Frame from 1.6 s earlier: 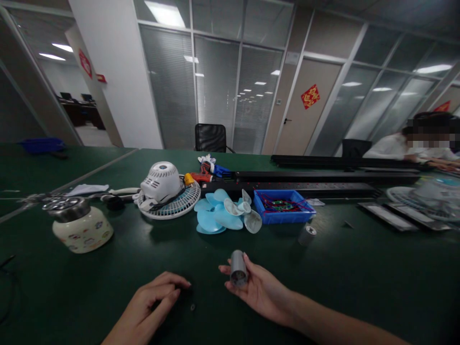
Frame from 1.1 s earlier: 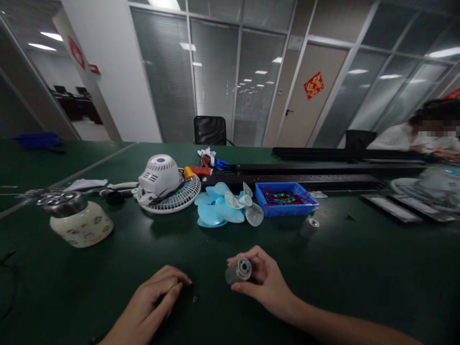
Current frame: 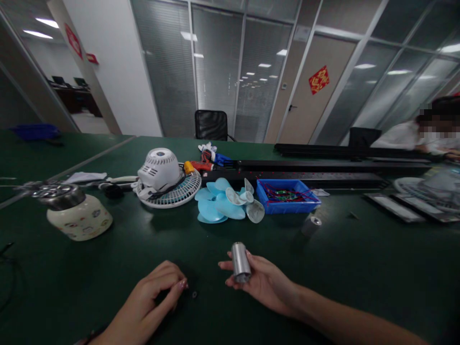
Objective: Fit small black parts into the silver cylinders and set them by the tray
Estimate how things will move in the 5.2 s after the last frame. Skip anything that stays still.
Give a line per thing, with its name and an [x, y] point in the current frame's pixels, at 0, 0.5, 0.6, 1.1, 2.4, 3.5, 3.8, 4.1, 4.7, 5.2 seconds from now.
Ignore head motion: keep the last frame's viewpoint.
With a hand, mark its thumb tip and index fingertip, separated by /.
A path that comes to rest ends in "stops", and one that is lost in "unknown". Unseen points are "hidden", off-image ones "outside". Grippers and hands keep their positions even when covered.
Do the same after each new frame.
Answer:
silver metal cylinder: [241, 263] [244, 260] [248, 260] [247, 256] [231, 291] [241, 278] [241, 275] [243, 275] [250, 272] [248, 264]
right hand: [245, 252]/[229, 254] [243, 247]/[227, 252] [245, 245]/[229, 253] [245, 244]/[234, 254] [235, 339]/[229, 278] [243, 301]/[236, 256] [247, 282]/[234, 254] [250, 278]/[239, 256] [253, 260]/[241, 256] [251, 249]/[235, 254]

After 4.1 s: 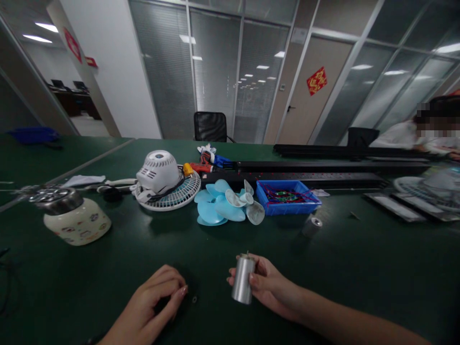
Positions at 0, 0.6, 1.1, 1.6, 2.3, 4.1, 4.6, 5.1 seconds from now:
silver metal cylinder: [244, 279] [251, 275] [249, 267] [244, 261] [245, 262] [287, 217] stops
right hand: [250, 282]/[239, 259] [253, 263]/[242, 259] [251, 251]/[236, 256] [248, 246]/[236, 250] [248, 245]/[233, 253] [282, 219]/[287, 213] [258, 248]/[257, 227] [201, 308]/[192, 295]

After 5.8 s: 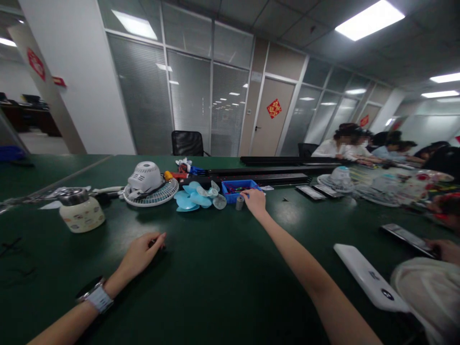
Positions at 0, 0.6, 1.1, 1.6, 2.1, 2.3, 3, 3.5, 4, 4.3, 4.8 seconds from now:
silver metal cylinder: hidden hidden hidden [255, 209] [187, 242] [188, 240] [197, 237] [209, 222] stops
left hand: [167, 236]/[162, 249] [166, 238]/[162, 248] [167, 239]/[163, 250] [167, 239]/[163, 248] [175, 256]/[181, 236] [178, 254]/[186, 241] [176, 234]/[165, 236] [178, 245]/[178, 242] [180, 242]/[178, 239] [180, 243]/[178, 240] [179, 242]/[180, 243]
right hand: [241, 193]/[240, 194] [241, 196]/[240, 196] [243, 198]/[243, 193] [248, 213]/[252, 206] [185, 256]/[187, 237] [184, 257]/[186, 238] [191, 244]/[191, 233] [211, 217]/[203, 218] [212, 215]/[203, 218] stops

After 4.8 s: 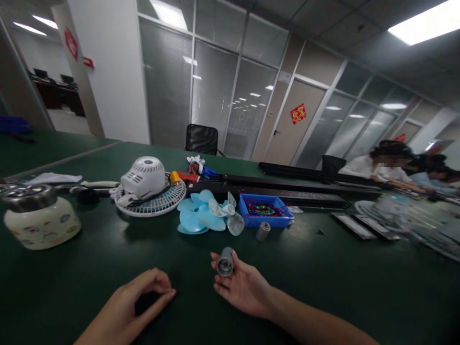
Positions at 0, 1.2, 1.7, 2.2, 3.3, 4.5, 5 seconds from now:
silver metal cylinder: [226, 263] [227, 268] [223, 273] [231, 259] [282, 238] stops
left hand: [173, 296]/[174, 294] [160, 287]/[168, 305] [162, 284]/[157, 314] [165, 286]/[163, 311] [164, 279]/[156, 306] [164, 281]/[150, 312] [165, 284]/[151, 314]
right hand: [231, 250]/[214, 256] [229, 263]/[217, 257] [220, 284]/[219, 258] [234, 251]/[223, 249] [273, 262]/[285, 237] [293, 231]/[291, 230] [288, 234]/[292, 222]

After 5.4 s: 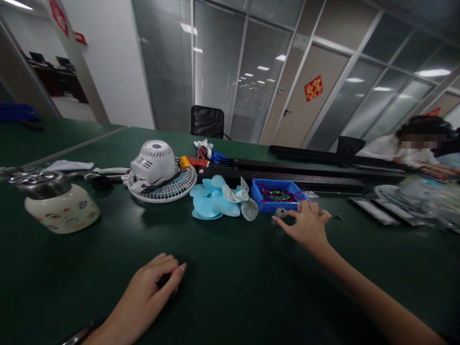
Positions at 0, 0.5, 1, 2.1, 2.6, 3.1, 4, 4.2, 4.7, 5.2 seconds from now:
silver metal cylinder: [280, 217] [219, 284] [207, 297] stops
left hand: [185, 267]/[175, 294] [184, 277]/[193, 278] [188, 322]/[219, 301] [188, 317]/[215, 298] [190, 317]/[218, 300] [191, 317]/[214, 297] [202, 298]/[201, 280] [195, 296]/[188, 274] [186, 280]/[184, 252] [166, 237]/[155, 255]
right hand: [276, 218]/[287, 216] [220, 298]/[224, 274] [208, 310]/[215, 290] [206, 310]/[210, 287] [207, 310]/[211, 289] [206, 309]/[209, 286] [206, 312]/[205, 285] [206, 314]/[205, 284] stops

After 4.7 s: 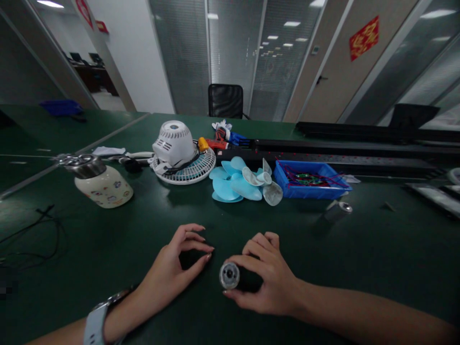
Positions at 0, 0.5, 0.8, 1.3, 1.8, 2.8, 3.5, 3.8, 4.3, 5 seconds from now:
silver metal cylinder: [229, 276] [229, 276] [231, 272] [234, 269] [247, 236] [250, 229] [246, 228] [245, 230] [244, 231] [242, 232]
left hand: [209, 257]/[206, 232] [189, 217]/[179, 232] [190, 216]/[181, 232] [188, 216]/[181, 231] [188, 216]/[182, 231] [189, 216]/[182, 231] [204, 241]/[212, 235] [220, 266]/[230, 236] [238, 272]/[241, 245] [236, 264]/[236, 242]
right hand: [229, 293]/[229, 264] [229, 294]/[228, 264] [230, 290]/[232, 262] [231, 294]/[229, 260] [254, 227]/[237, 228] [252, 215]/[238, 227] [250, 218]/[238, 230] [248, 221]/[236, 231] [247, 222]/[235, 232] [246, 224]/[233, 234]

